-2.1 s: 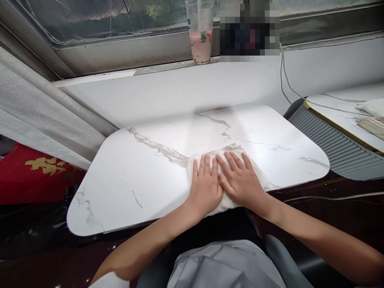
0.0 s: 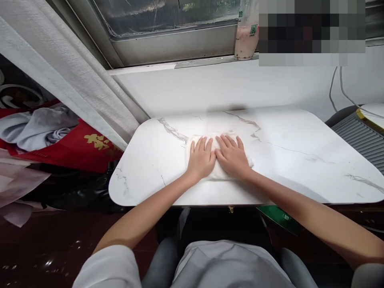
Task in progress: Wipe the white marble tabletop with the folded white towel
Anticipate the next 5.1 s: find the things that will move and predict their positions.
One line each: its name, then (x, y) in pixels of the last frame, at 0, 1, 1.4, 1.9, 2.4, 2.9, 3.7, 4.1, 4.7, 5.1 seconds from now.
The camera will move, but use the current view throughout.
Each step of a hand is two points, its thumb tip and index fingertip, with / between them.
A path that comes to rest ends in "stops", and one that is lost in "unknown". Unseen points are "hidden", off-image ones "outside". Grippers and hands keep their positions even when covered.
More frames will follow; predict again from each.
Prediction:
folded white towel: (216, 158) (194, 138) (192, 124) (192, 125) (182, 150) (163, 178) (159, 134) (159, 129) (153, 153) (151, 184)
left hand: (212, 150)/(212, 140) (190, 133)/(192, 126) (188, 118)/(191, 112) (187, 119)/(190, 113) (175, 145)/(179, 136) (155, 172)/(160, 159) (152, 129)/(157, 123) (153, 123)/(157, 117) (147, 146)/(152, 138) (146, 174)/(151, 161)
right hand: (218, 149)/(216, 138) (195, 132)/(194, 124) (193, 117)/(192, 113) (191, 119)/(192, 112) (177, 147)/(180, 134) (156, 177)/(159, 158) (158, 128)/(157, 123) (157, 123)/(157, 117) (152, 148)/(153, 137) (150, 180)/(151, 163)

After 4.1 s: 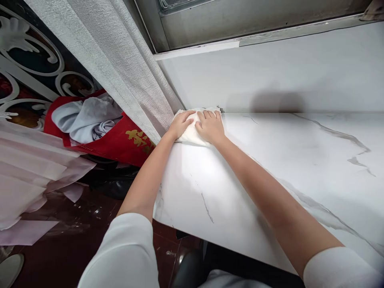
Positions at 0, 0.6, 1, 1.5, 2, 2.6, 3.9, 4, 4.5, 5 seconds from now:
folded white towel: (198, 127) (192, 158) (190, 201) (207, 193) (230, 136) (239, 130) (303, 193) (303, 173) (303, 130) (310, 138)
left hand: (192, 121)/(196, 113) (186, 149)/(191, 139) (185, 187)/(190, 171) (203, 179)/(205, 163) (227, 128)/(229, 120) (236, 121)/(237, 114) (305, 183)/(304, 163) (304, 162)/(303, 147) (303, 120)/(304, 113) (312, 131)/(311, 121)
right hand: (199, 122)/(198, 114) (193, 154)/(193, 139) (191, 200)/(192, 175) (211, 188)/(208, 166) (237, 127)/(232, 117) (248, 123)/(242, 114) (315, 186)/(301, 159) (307, 164)/(298, 143) (314, 120)/(303, 111) (325, 133)/(316, 120)

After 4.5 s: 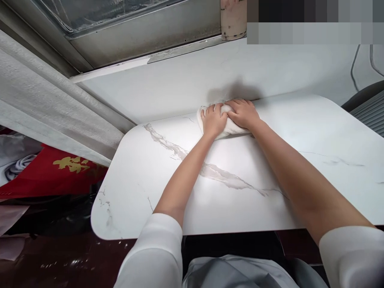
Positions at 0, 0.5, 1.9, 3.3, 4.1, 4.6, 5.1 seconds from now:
folded white towel: (226, 120) (230, 125) (274, 129) (305, 164) (343, 174) (322, 117) (319, 115)
left hand: (222, 112)/(223, 106) (227, 120)/(228, 112) (272, 120)/(270, 111) (306, 157)/(296, 141) (355, 168)/(343, 149) (324, 111)/(324, 102) (323, 109)/(322, 102)
right hand: (228, 111)/(224, 105) (235, 119)/(232, 110) (277, 120)/(270, 110) (312, 156)/(299, 137) (355, 165)/(337, 145) (331, 109)/(319, 100) (336, 106)/(326, 97)

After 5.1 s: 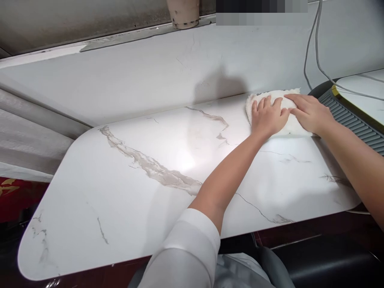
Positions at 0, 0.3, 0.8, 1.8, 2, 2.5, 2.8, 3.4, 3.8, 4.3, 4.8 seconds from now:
folded white towel: (278, 114) (288, 127) (293, 178) (237, 133) (232, 120) (227, 114) (225, 125) (211, 212) (201, 202) (177, 131) (178, 122)
left hand: (280, 109)/(281, 102) (289, 121)/(290, 112) (294, 175)/(289, 155) (234, 117)/(237, 115) (224, 105)/(228, 104) (219, 101)/(223, 99) (216, 115)/(220, 110) (204, 204)/(205, 178) (193, 193)/(194, 171) (170, 123)/(175, 116) (167, 111)/(174, 107)
right hand: (291, 106)/(284, 97) (300, 123)/(294, 110) (307, 174)/(294, 152) (242, 124)/(241, 115) (234, 112)/(232, 105) (227, 105)/(225, 100) (224, 120)/(225, 107) (207, 205)/(208, 176) (196, 193)/(198, 166) (176, 126)/(179, 113) (175, 116)/(177, 104)

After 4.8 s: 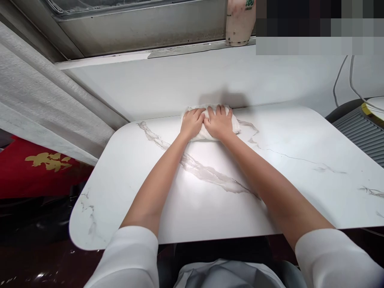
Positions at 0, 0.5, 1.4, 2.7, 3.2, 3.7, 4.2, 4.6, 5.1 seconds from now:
folded white towel: (208, 124) (208, 142) (199, 217) (163, 130) (158, 141) (140, 190) (119, 212) (130, 167) (144, 135)
left hand: (202, 113)/(206, 110) (200, 133)/(204, 127) (194, 209)/(194, 184) (153, 122)/(160, 115) (150, 133)/(155, 125) (128, 180)/(137, 165) (105, 200)/(117, 181) (117, 158)/(125, 146) (136, 127)/(143, 118)
right hand: (208, 118)/(209, 108) (205, 137)/(207, 123) (197, 210)/(192, 181) (162, 122)/(163, 118) (156, 136)/(156, 123) (135, 185)/(136, 163) (110, 210)/(112, 182) (124, 160)/(123, 147) (142, 127)/(141, 121)

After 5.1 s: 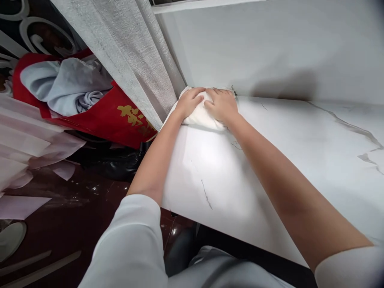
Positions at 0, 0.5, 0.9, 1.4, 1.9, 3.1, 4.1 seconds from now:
folded white towel: (204, 110) (208, 111) (220, 139) (249, 202) (260, 148) (287, 135) (335, 203)
left hand: (200, 99)/(208, 91) (204, 100)/(210, 92) (215, 126)/(221, 117) (247, 185)/(250, 165) (260, 136)/(262, 125) (290, 124)/(289, 112) (342, 186)/(337, 164)
right hand: (207, 101)/(206, 94) (211, 103)/(210, 93) (223, 131)/(221, 116) (255, 196)/(249, 167) (266, 139)/(261, 122) (297, 130)/(292, 114) (347, 194)/(336, 164)

